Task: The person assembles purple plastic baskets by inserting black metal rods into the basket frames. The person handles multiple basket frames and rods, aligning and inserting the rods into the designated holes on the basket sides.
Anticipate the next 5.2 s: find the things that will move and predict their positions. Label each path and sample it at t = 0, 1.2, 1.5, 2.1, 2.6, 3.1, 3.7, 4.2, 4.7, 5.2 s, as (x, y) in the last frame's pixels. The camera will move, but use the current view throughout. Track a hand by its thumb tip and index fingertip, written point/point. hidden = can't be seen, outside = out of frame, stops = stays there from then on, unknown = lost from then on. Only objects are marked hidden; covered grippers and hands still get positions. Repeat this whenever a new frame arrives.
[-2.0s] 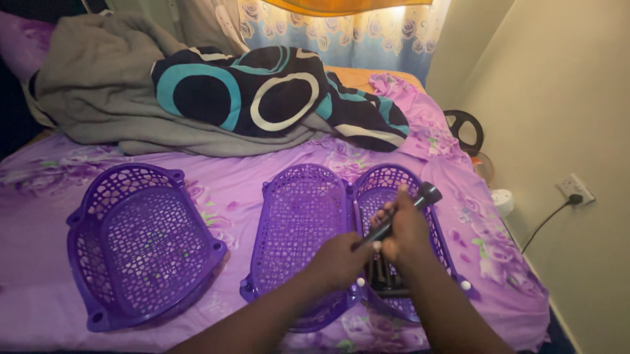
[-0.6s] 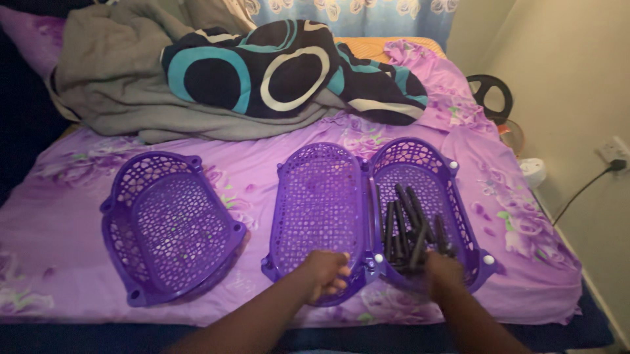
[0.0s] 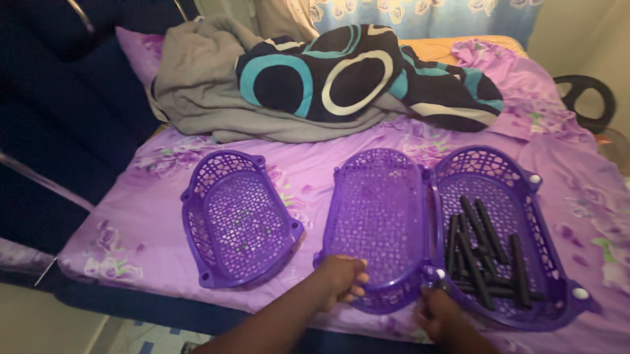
purple plastic basket: (377, 224) (418, 259) (378, 239) (374, 238) (377, 239) (378, 240) (371, 238) stops
short black rod with flared foot: hidden (480, 142) (482, 150) (424, 198) (425, 197) (416, 194) (396, 201) (403, 203) stops
left hand: (366, 263)/(367, 267) (407, 172)/(407, 175) (390, 166)/(379, 161) (373, 177)/(382, 139) (379, 178)/(381, 141) (388, 186)/(390, 145) (370, 163)/(362, 159) (378, 169)/(380, 169) (377, 170)/(378, 171) (375, 173)/(379, 170)
right hand: (426, 286)/(424, 290) (449, 156)/(449, 144) (483, 147)/(465, 150) (433, 208)/(434, 197) (423, 217)/(435, 189) (433, 198)/(443, 209) (421, 224)/(432, 195) (425, 220)/(428, 200) (431, 213)/(427, 206) (453, 189)/(427, 217)

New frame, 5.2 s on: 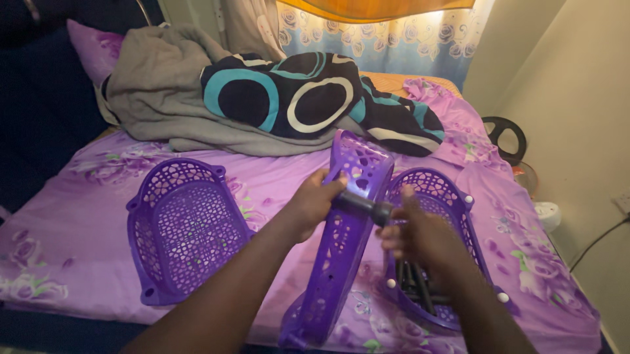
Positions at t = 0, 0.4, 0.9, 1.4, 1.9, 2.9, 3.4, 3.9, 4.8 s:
purple plastic basket: (340, 239) (356, 189) (356, 192) (341, 193) (334, 224) (358, 229) (355, 236) (341, 249) (348, 258)
short black rod with flared foot: (366, 206) (369, 216) (381, 245) (375, 267) (366, 299) (390, 294) (386, 304) (370, 321) (373, 330)
short black rod with flared foot: hidden hidden hidden hidden hidden (414, 259) (423, 200) (388, 185) (378, 184)
left hand: (345, 179)/(347, 177) (349, 189)/(349, 170) (359, 257)/(352, 195) (339, 132)/(331, 130) (341, 164)/(340, 144) (361, 173)/(355, 160) (365, 167)/(355, 165) (346, 179)/(342, 176) (349, 191)/(341, 186)
right hand: (409, 192)/(387, 219) (414, 160)/(400, 169) (378, 176)/(385, 176) (364, 215)/(370, 200) (389, 245)/(385, 251) (415, 261)/(412, 268) (440, 209)/(432, 209) (399, 194)/(404, 179) (393, 185)/(392, 175)

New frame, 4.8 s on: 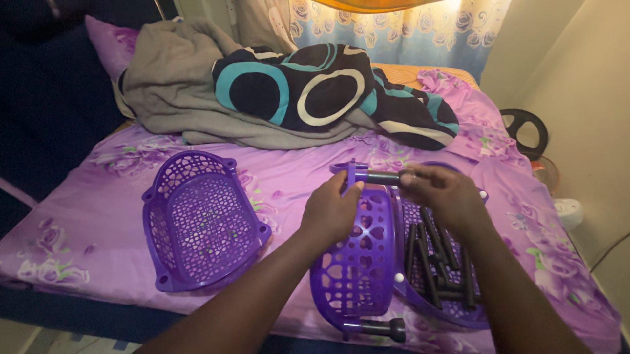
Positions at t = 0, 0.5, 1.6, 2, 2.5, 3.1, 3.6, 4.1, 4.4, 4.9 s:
purple plastic basket: (356, 254) (355, 254) (371, 222) (335, 173) (329, 162) (366, 178) (389, 177) (381, 176) (369, 174) (367, 178)
short black rod with flared foot: (381, 327) (382, 331) hidden hidden hidden hidden hidden hidden (403, 183) (397, 203)
short black rod with flared foot: (390, 178) (391, 181) (436, 169) (402, 213) (375, 236) (405, 260) (415, 258) (411, 256) (404, 256) (371, 275)
left hand: (359, 185)/(351, 179) (362, 188)/(352, 179) (310, 127)/(310, 140) (277, 72)/(305, 90) (320, 115)/(328, 120) (371, 180)/(375, 170) (393, 194)/(397, 184) (383, 190)/(388, 175) (366, 179)/(375, 176) (351, 155)/(360, 172)
right hand: (406, 179)/(405, 169) (412, 170)/(399, 186) (392, 193)/(400, 187) (371, 261)/(383, 256) (393, 291)/(393, 282) (449, 287)/(446, 291) (436, 296)/(434, 287) (419, 288)/(423, 275) (443, 269)/(450, 277) (426, 233)/(436, 221)

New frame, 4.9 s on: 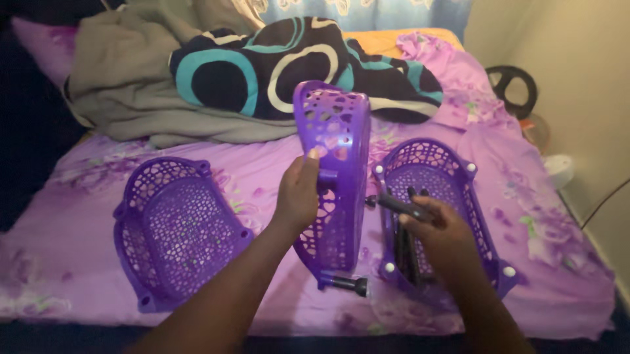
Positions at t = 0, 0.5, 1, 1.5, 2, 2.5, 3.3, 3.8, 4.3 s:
purple plastic basket: (335, 177) (321, 185) (322, 186) (324, 184) (325, 182) (327, 191) (322, 198) (323, 205) (325, 146)
short black rod with flared foot: (370, 201) (356, 211) (353, 212) (355, 207) (356, 202) hidden hidden hidden hidden
short black rod with flared foot: (348, 284) (336, 297) (332, 298) (338, 294) (342, 288) (342, 298) (339, 305) (324, 319) hidden
short black rod with flared foot: (404, 207) (360, 194) (353, 188) (352, 185) (354, 177) (348, 194) (348, 206) (337, 236) (349, 228)
left hand: (314, 154)/(328, 170) (306, 161)/(321, 176) (308, 161)/(322, 175) (315, 162)/(320, 171) (318, 144)/(330, 156) (317, 152)/(332, 176) (314, 161)/(325, 171) (314, 98)/(324, 114) (296, 135)/(307, 132)
right hand: (407, 226)/(417, 210) (366, 207)/(381, 183) (358, 208)/(379, 181) (359, 204)/(376, 180) (361, 193)/(375, 171) (359, 189)/(369, 211) (366, 191)/(358, 215) (347, 231)/(353, 231) (360, 199)/(373, 184)

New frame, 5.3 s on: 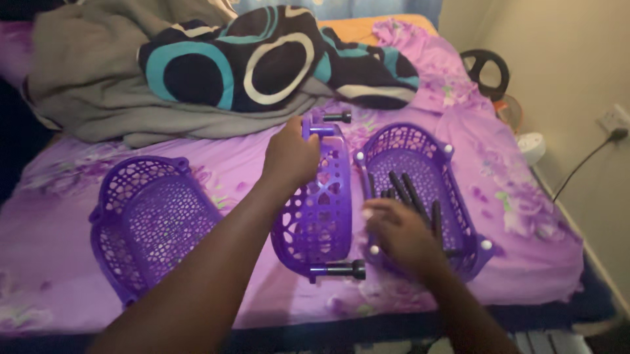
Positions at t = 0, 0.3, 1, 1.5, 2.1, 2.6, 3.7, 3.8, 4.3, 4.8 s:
purple plastic basket: (317, 202) (329, 190) (334, 165) (323, 183) (294, 220) (289, 233) (293, 239) (292, 238) (295, 234) (290, 218)
short black rod with flared foot: (338, 117) (349, 106) (349, 95) (342, 103) (328, 118) (325, 122) (328, 125) (327, 125) (330, 122) (330, 112)
short black rod with flared foot: hidden hidden (357, 169) (352, 183) hidden hidden hidden hidden hidden hidden
short black rod with flared foot: (345, 269) (355, 260) (357, 240) (350, 257) (332, 289) (327, 296) (332, 303) (332, 302) (333, 299) hidden
short black rod with flared foot: hidden hidden hidden (414, 203) (354, 167) (349, 171) (343, 179) (342, 179) (346, 178) (375, 175)
left hand: (317, 136)/(303, 123) (320, 141)/(308, 140) (319, 141)/(310, 141) (314, 148)/(304, 148) (300, 173)/(294, 170) (300, 180)/(291, 173) (307, 190)/(299, 174) (307, 192)/(299, 175) (314, 192)/(302, 173) (340, 177)/(329, 153)
right hand: (372, 220)/(368, 215) (411, 208)/(414, 205) (405, 228)/(405, 221) (424, 209)/(417, 207) (363, 185)/(366, 162) (360, 189)/(362, 159) (355, 186)/(364, 160) (354, 195)/(357, 163) (342, 235)/(370, 234) (318, 243)/(337, 230)

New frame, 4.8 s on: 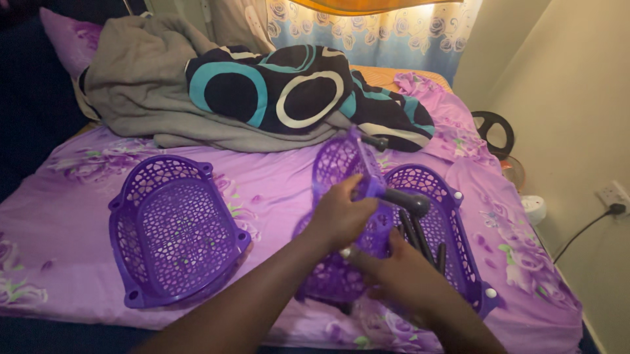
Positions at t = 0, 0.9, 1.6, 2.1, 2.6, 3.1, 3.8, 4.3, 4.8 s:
purple plastic basket: (346, 216) (300, 196) (306, 194) (317, 198) (319, 215) (327, 220) (321, 222) stops
purple basket with white caps: (431, 241) (431, 241) (431, 241) (431, 241) (431, 241) (431, 241) (431, 245) (445, 246) (430, 236)
short black rod with flared foot: (406, 201) (371, 258) hidden hidden hidden hidden hidden hidden hidden
left hand: (374, 198)/(363, 177) (367, 217)/(370, 227) (295, 249)/(299, 244) (293, 258)/(297, 256) (309, 275)/(310, 273) (325, 279)/(325, 276) (376, 277)/(378, 278) (367, 265)/(369, 266) (330, 262)/(334, 263)
right hand: (350, 252)/(364, 246) (344, 256)/(328, 256) (347, 255)/(326, 258) (359, 254)/(341, 260) (360, 275)/(341, 282) (358, 280)/(347, 297) (427, 313)/(421, 305) (451, 338)/(462, 340) (430, 319)/(445, 325)

